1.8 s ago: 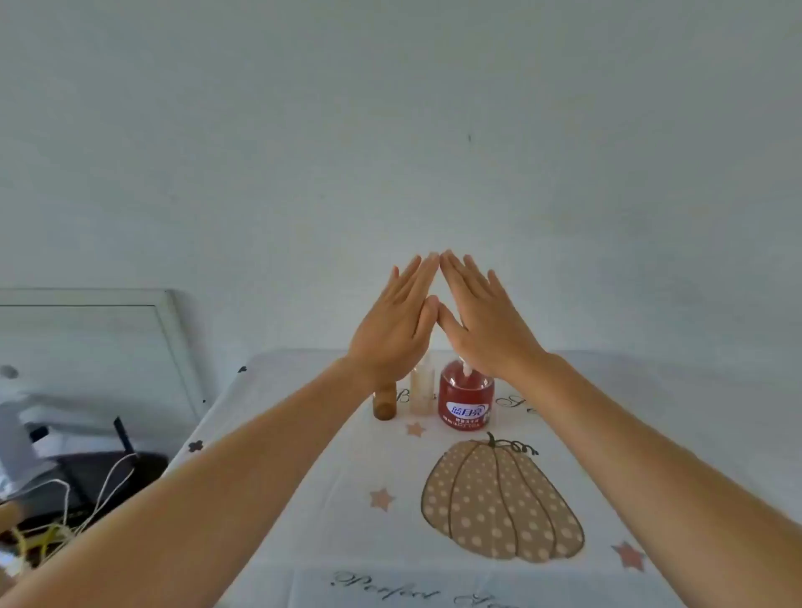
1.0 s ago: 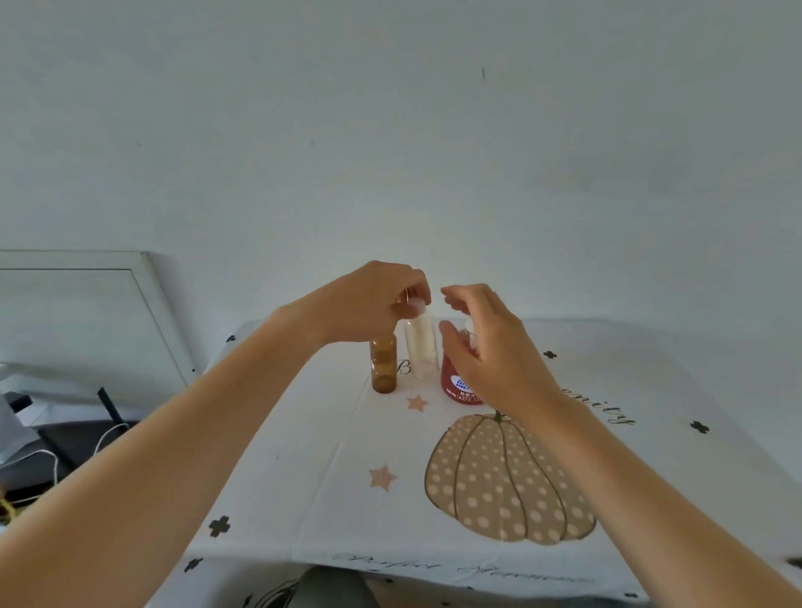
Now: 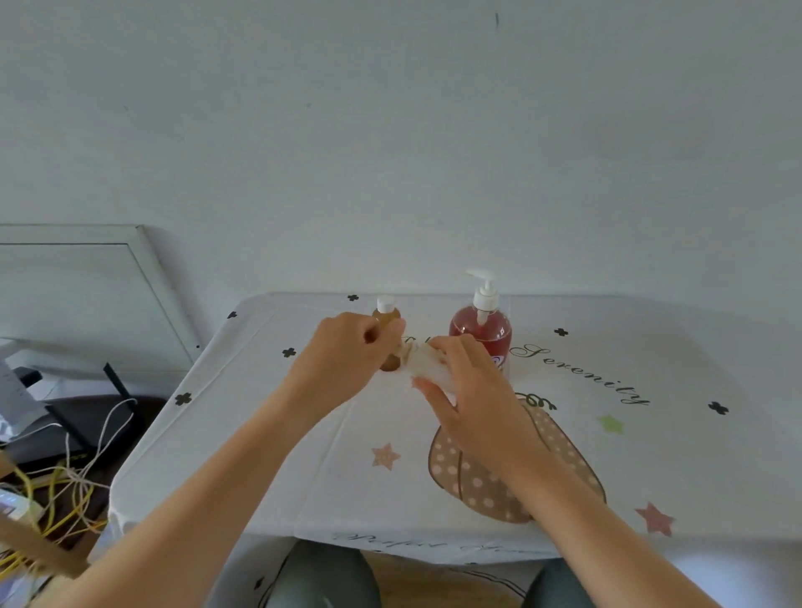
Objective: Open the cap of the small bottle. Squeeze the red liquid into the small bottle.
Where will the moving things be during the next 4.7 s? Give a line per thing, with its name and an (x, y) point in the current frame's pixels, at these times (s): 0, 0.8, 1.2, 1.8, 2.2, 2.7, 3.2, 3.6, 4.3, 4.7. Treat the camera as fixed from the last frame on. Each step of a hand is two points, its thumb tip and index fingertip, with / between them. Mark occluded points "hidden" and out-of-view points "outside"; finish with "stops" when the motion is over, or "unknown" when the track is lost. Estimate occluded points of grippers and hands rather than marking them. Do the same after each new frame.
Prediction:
small clear bottle: (429, 365) (431, 377) (434, 367) (463, 299) (472, 302) (469, 303) (472, 304) (469, 301) stops
red soap pump bottle: (481, 333) (481, 333) (473, 348) (503, 309) (527, 293) (524, 298) stops
left hand: (397, 321)/(359, 360) (409, 371)/(398, 352) (450, 376)/(432, 357) (475, 306)/(462, 283) (478, 308)/(471, 287) (475, 311)/(467, 281) (476, 313)/(471, 280) (474, 310)/(468, 280) stops
right hand: (420, 380)/(430, 349) (437, 380)/(443, 341) (456, 316)/(473, 311) (502, 279)/(520, 238) (506, 279)/(497, 245) (502, 287)/(488, 252) (501, 286)/(492, 263) (501, 290)/(488, 250) stops

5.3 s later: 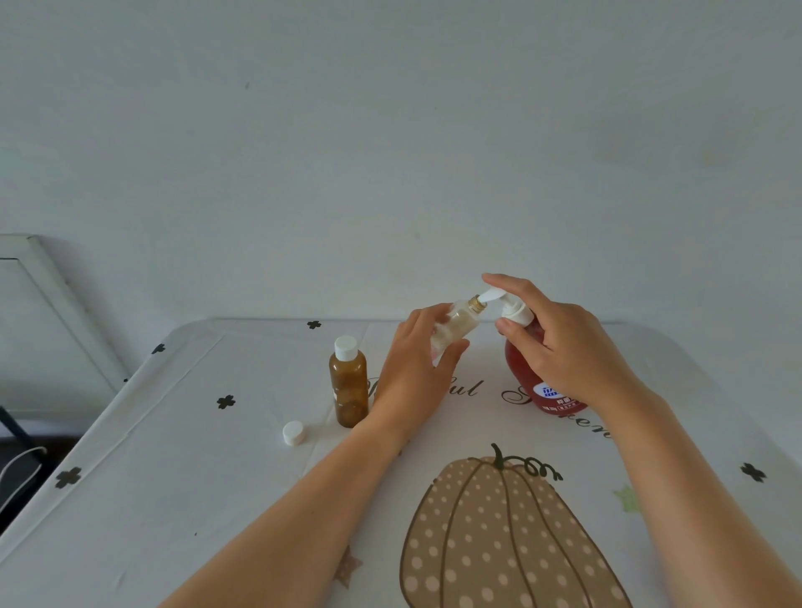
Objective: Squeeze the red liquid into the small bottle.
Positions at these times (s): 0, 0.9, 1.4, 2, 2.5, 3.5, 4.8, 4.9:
small clear bottle: (454, 330) (456, 329) (455, 328) (447, 329) (455, 336) (456, 340) (459, 349) (460, 349)
red soap pump bottle: (540, 367) (542, 367) (541, 365) (540, 363) (543, 372) (541, 378) (545, 382) (547, 382)
left hand: (461, 339)/(449, 308) (468, 337)/(452, 309) (468, 336)/(451, 307) (457, 335)/(446, 317) (470, 336)/(462, 325) (476, 333)/(472, 338) (479, 338)/(474, 353) (479, 339)/(472, 356)
right hand: (502, 320)/(486, 275) (503, 318)/(489, 285) (502, 317)/(488, 280) (490, 318)/(473, 282) (494, 326)/(483, 296) (494, 329)/(480, 296) (493, 334)/(478, 311) (496, 335)/(481, 313)

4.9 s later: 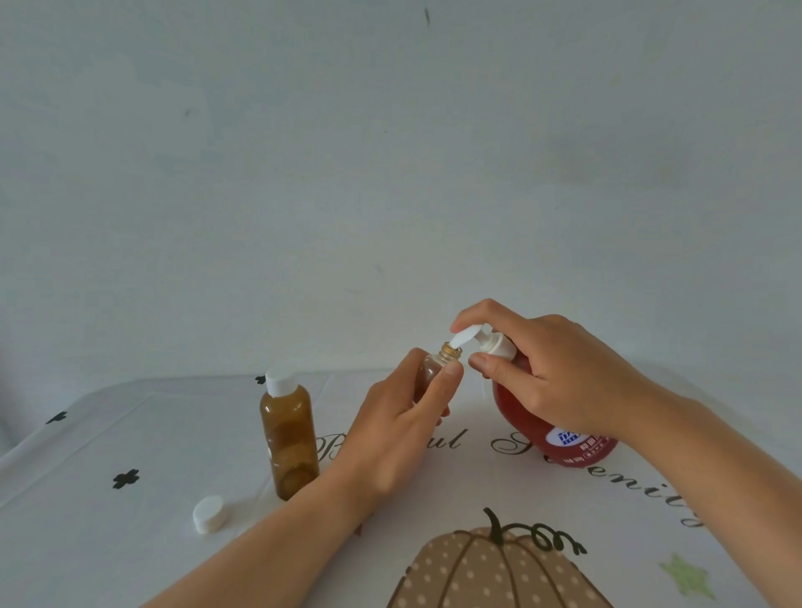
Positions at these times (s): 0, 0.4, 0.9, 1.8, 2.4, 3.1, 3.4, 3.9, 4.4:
small clear bottle: (434, 380) (430, 378) (442, 387) (453, 395) stops
red soap pump bottle: (546, 411) (545, 413) (563, 421) (562, 406) (555, 403) stops
left hand: (454, 361)/(450, 391) (463, 365)/(449, 387) (479, 377)/(453, 394) (490, 386)/(456, 409) (491, 387)/(463, 404) (488, 382)/(459, 398) stops
right hand: (475, 357)/(454, 332) (473, 323)/(470, 366) (492, 304)/(481, 358) (482, 321)/(518, 373) (475, 318)/(531, 377) (457, 338)/(537, 381) (472, 335)/(512, 383) (479, 319)/(514, 373) (479, 320)/(518, 371)

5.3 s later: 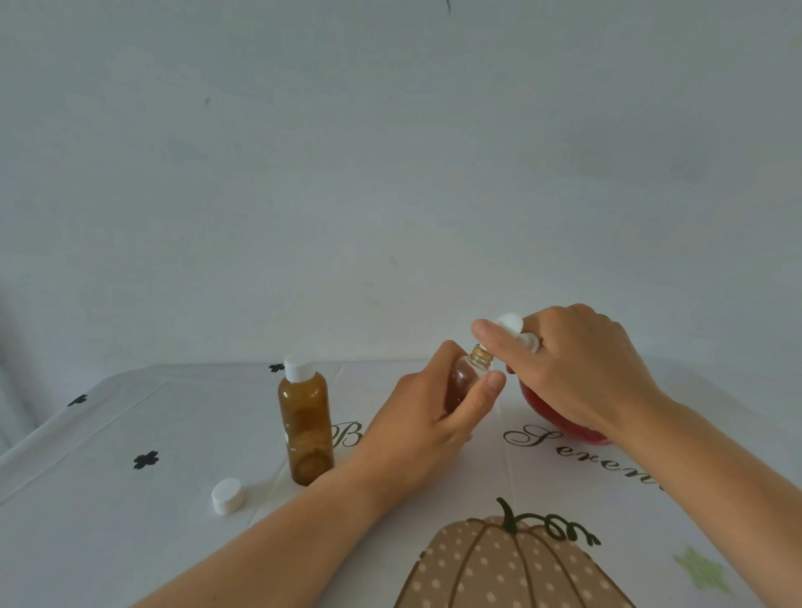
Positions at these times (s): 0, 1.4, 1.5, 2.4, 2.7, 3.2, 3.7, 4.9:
small clear bottle: (464, 381) (471, 386) (469, 383) (458, 382) (430, 376) (447, 390) stops
red soap pump bottle: (566, 397) (578, 408) (576, 405) (564, 401) (535, 386) (540, 402) stops
left hand: (500, 374)/(473, 387) (506, 376)/(471, 387) (507, 375)/(471, 386) (489, 359)/(466, 397) (459, 344)/(456, 379) (483, 356)/(497, 370) (483, 358)/(481, 380) (481, 358)/(480, 379)
right hand: (482, 323)/(541, 374) (489, 329)/(534, 378) (486, 330)/(534, 373) (484, 339)/(518, 383) (447, 321)/(487, 372) (462, 326)/(520, 384) (473, 327)/(520, 382) (474, 326)/(515, 384)

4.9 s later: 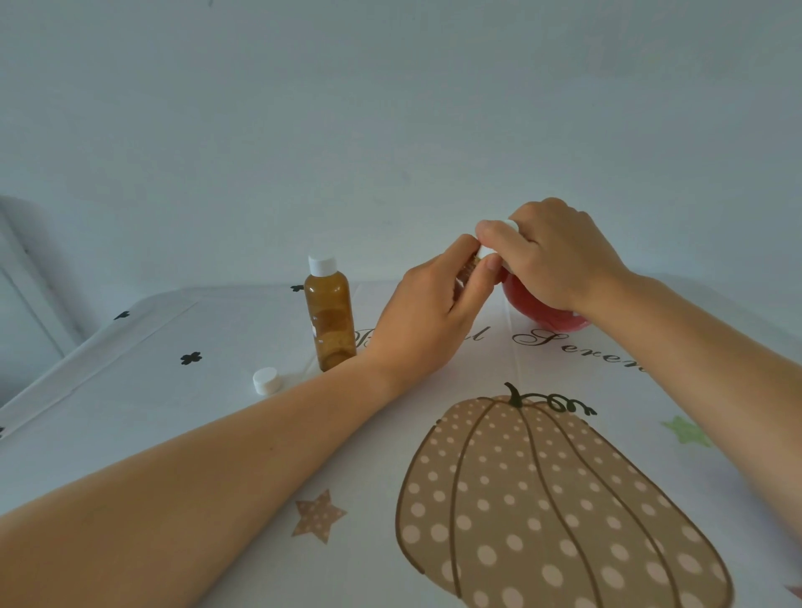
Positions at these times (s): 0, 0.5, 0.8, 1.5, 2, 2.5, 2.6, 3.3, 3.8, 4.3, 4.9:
small clear bottle: (462, 281) (463, 278) (464, 278) (467, 277) (461, 277) (459, 274) (459, 273) (456, 274) (453, 269) stops
red soap pump bottle: (544, 295) (548, 291) (553, 286) (563, 282) (549, 280) (548, 280) (547, 280) (540, 285) (539, 291) stops
left hand: (491, 253)/(490, 275) (491, 251)/(473, 280) (494, 253)/(475, 283) (495, 250)/(480, 281) (491, 251)/(466, 282) (489, 247)/(464, 282) (489, 247)/(464, 280) (485, 248)/(469, 276) (479, 242)/(470, 269) (476, 241)/(467, 270) (474, 235)/(485, 216)
right hand: (484, 225)/(523, 276) (482, 218)/(538, 260) (479, 211)/(548, 258) (503, 211)/(529, 275) (487, 215)/(500, 266) (487, 211)/(493, 268) (478, 217)/(507, 276) (481, 213)/(505, 276) (477, 206)/(491, 275) stops

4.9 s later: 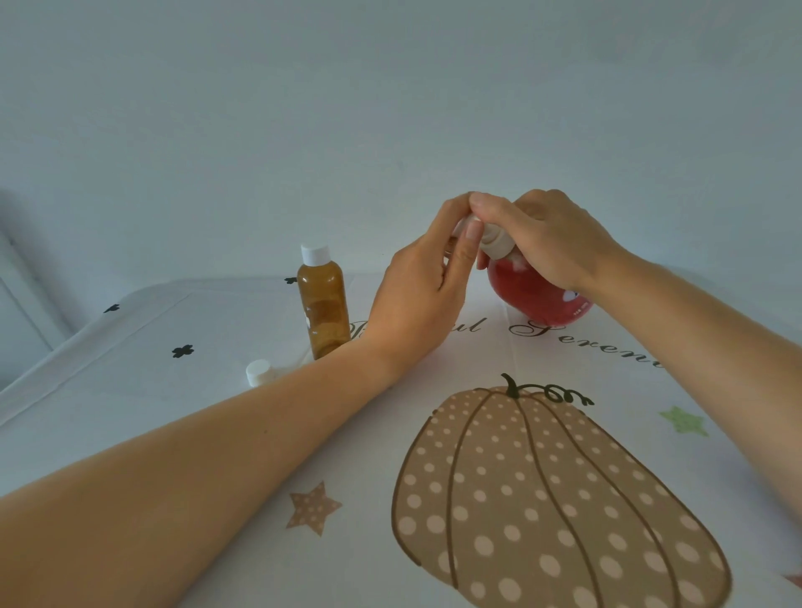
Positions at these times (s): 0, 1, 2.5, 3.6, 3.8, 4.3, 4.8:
red soap pump bottle: (536, 282) (512, 278) (533, 280) stops
left hand: (471, 223)/(482, 205) (473, 231)/(461, 200) (475, 241)/(448, 219) (477, 238)/(461, 224) (477, 235)/(457, 218) (477, 235)/(464, 218) (480, 240)/(465, 226)
right hand: (476, 192)/(489, 266) (483, 193)/(474, 166) (478, 224)/(451, 183) (474, 226)/(450, 193) (481, 225)/(449, 186) (477, 225)/(451, 193) (475, 225)/(457, 202)

